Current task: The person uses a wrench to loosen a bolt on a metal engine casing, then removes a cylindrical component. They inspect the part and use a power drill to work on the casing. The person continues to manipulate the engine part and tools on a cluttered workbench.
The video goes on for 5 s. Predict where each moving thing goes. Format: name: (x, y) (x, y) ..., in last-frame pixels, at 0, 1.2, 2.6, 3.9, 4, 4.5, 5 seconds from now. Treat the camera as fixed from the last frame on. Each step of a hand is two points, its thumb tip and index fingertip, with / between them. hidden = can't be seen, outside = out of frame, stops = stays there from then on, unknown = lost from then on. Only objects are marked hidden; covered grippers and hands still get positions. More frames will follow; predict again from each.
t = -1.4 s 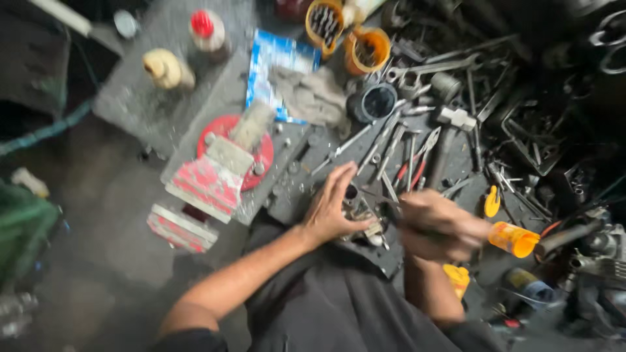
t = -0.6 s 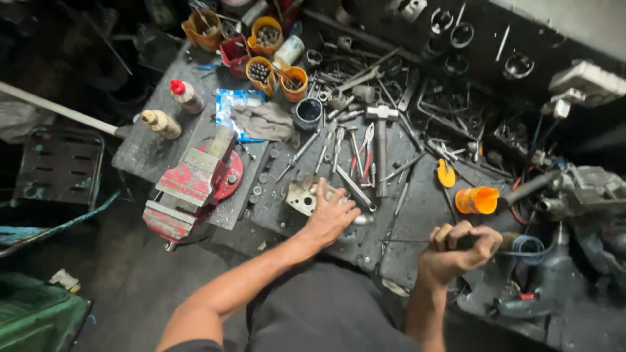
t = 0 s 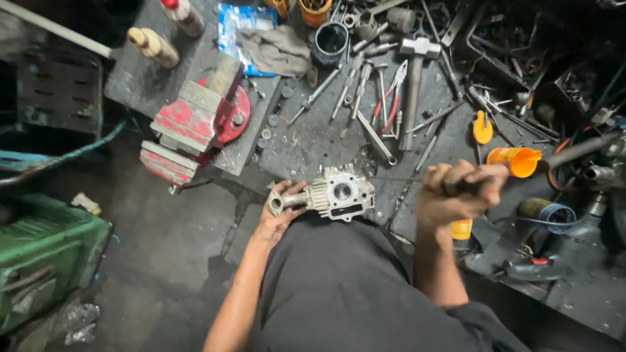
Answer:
finned metal engine cylinder head: (339, 195) (345, 191) (314, 169) (317, 167) stops
long thin scraper with dark handle: (440, 183) (421, 214) (348, 176) (347, 166) (355, 167) (327, 166) (343, 165)
left hand: (292, 213)/(289, 186) (333, 222)/(312, 172) (300, 178)/(295, 184) (305, 182)/(284, 176) (305, 181)/(285, 179) (300, 178)/(289, 183) (304, 177)/(288, 177)
right hand: (499, 183)/(471, 181) (463, 220)/(435, 212) (375, 180)/(363, 188) (387, 187)/(381, 194) (394, 203)/(383, 198) (379, 185)/(369, 192) (387, 177)/(378, 187)

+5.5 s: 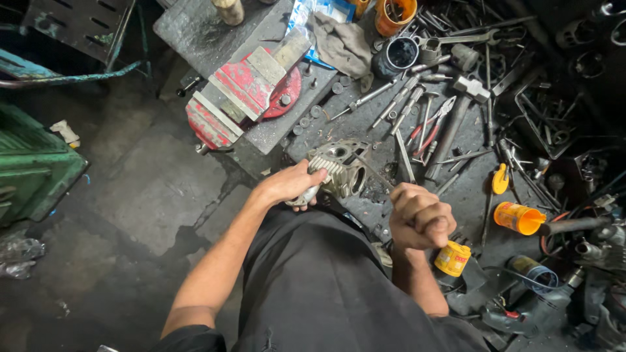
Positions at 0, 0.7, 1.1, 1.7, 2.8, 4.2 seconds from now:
long thin scraper with dark handle: (389, 185) (396, 180) (394, 183) (378, 175) stops
left hand: (324, 171)/(313, 176) (334, 179)/(310, 165) (332, 180)/(313, 175) (335, 174)/(307, 158) (326, 179)/(309, 171) (332, 184)/(308, 169)
right hand: (436, 214)/(414, 221) (439, 208)/(417, 213) (440, 209)/(417, 211) (432, 202)/(415, 207) (421, 185)/(405, 198) (418, 174)/(403, 191)

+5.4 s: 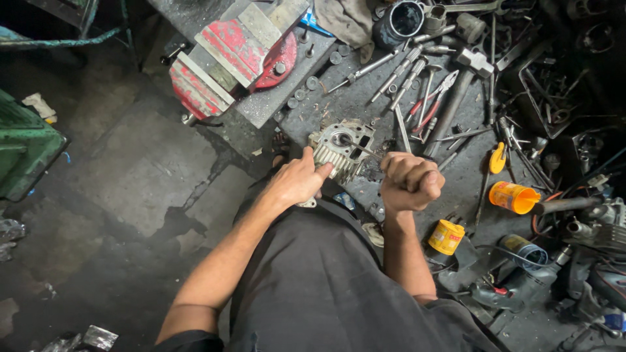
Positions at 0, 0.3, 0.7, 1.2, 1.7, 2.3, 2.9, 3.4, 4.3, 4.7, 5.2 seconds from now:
finned metal engine cylinder head: (342, 150) (342, 150) (343, 155) (356, 160) (357, 160) (357, 159) (356, 158) (355, 159) (346, 163) (348, 160) (348, 156)
long thin scraper with dark handle: (381, 157) (386, 159) (395, 146) (407, 184) (356, 210) (347, 194) (350, 194) (349, 192) (498, 151) hidden hidden
slim steel rod tool: (464, 134) (464, 134) (464, 134) (464, 134) (464, 134) (464, 134) (464, 134) (464, 134) (464, 134) (464, 134) (474, 117)
left hand: (328, 164)/(308, 161) (328, 165)/(308, 163) (333, 170)/(311, 161) (352, 185)/(329, 172) (352, 186)/(328, 173) (354, 186)/(327, 172) (355, 185)/(327, 172) (349, 186)/(325, 172) (332, 189)/(312, 166) (332, 184)/(315, 159) (327, 174)/(312, 154)
right hand: (434, 174)/(414, 187) (443, 174)/(424, 186) (440, 155)/(427, 173) (436, 204)/(424, 213) (337, 232)/(344, 226) (317, 237)/(326, 231) (323, 232)/(331, 226) (322, 233)/(329, 226) (541, 150)/(526, 153) (457, 137)/(461, 142) (461, 134)/(451, 132)

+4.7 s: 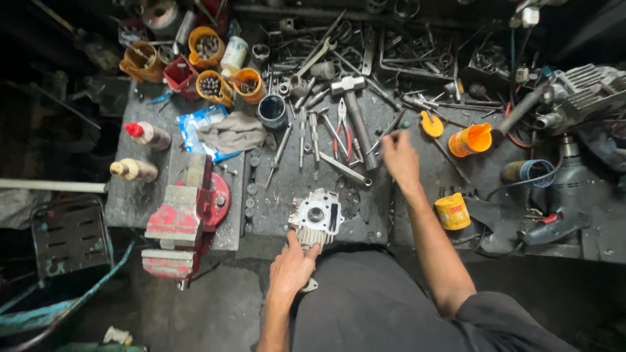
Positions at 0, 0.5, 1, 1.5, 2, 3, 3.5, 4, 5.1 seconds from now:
finned metal engine cylinder head: (316, 218) (314, 215) (311, 220) (306, 222) (327, 206) (333, 203) (324, 211) (328, 221) (317, 209)
slim steel rod tool: (385, 132) (378, 115) hidden hidden hidden hidden hidden hidden hidden
left hand: (316, 246)/(294, 236) (307, 242)/(290, 234) (302, 247)/(284, 230) (297, 248)/(288, 228) (320, 235)/(300, 209) (326, 231)/(306, 212) (324, 243)/(302, 210) (295, 233)/(299, 216) (307, 228)/(300, 218)
right hand: (384, 135)/(393, 134) (383, 131)/(376, 136) (367, 94)/(361, 89) (347, 169)/(342, 170) (346, 171)/(342, 168) (354, 190)/(356, 177) (354, 221)/(355, 227) (375, 243)/(380, 246) (376, 211)/(379, 203)

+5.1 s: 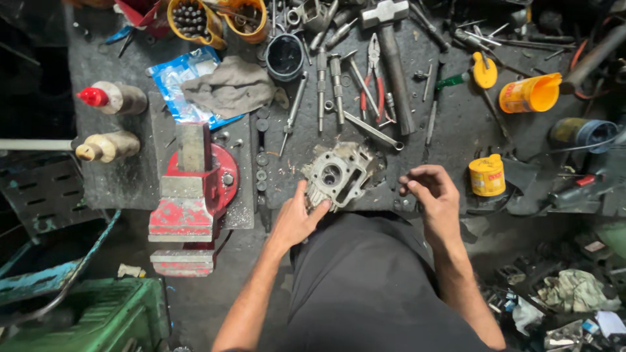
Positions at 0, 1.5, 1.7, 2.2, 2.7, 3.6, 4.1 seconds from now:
finned metal engine cylinder head: (337, 176) (295, 171) (290, 170) (293, 169) (299, 166) (306, 160) (319, 166)
gray power drill with red trigger: (602, 171) (589, 155) (602, 156) (609, 218) outside (499, 158) (543, 146)
left hand: (330, 202)/(317, 184) (296, 191)/(284, 156) (294, 188)/(274, 154) (299, 191)/(280, 160) (304, 190)/(285, 156) (295, 184)/(269, 151) (307, 187)/(280, 157)
right hand: (410, 183)/(414, 173) (556, 191)/(561, 187) (579, 181)/(563, 173) (572, 239)/(564, 230) (588, 250)/(579, 237) (488, 184)/(472, 182) (516, 191)/(493, 179)

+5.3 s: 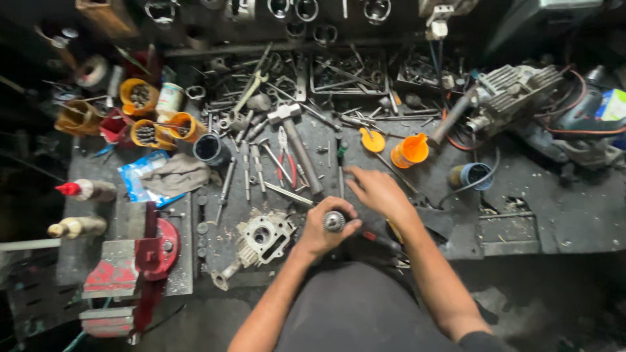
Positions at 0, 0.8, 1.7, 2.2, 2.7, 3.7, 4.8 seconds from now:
gray power drill with red trigger: (347, 230) (354, 219) (347, 223) (342, 233) (331, 244) (334, 239) (340, 235)
drill chuck key: hidden (380, 202) (361, 209) (358, 226) (345, 245) (348, 236) (350, 233)
steel reamer bit: (258, 167) (258, 167) (258, 167) (258, 167) (258, 167) hidden (352, 133)
left hand: (357, 223)/(347, 209) (343, 220)/(348, 191) (348, 223)/(341, 196) (349, 234)/(349, 201) (344, 246)/(354, 230) (346, 239)/(356, 223) (350, 230)/(357, 215)
right hand: (350, 184)/(348, 171) (380, 203)/(377, 189) (358, 218)/(364, 194) (359, 228)/(366, 200) (299, 179)/(302, 180) (317, 141)/(319, 152) (367, 137)/(354, 114)

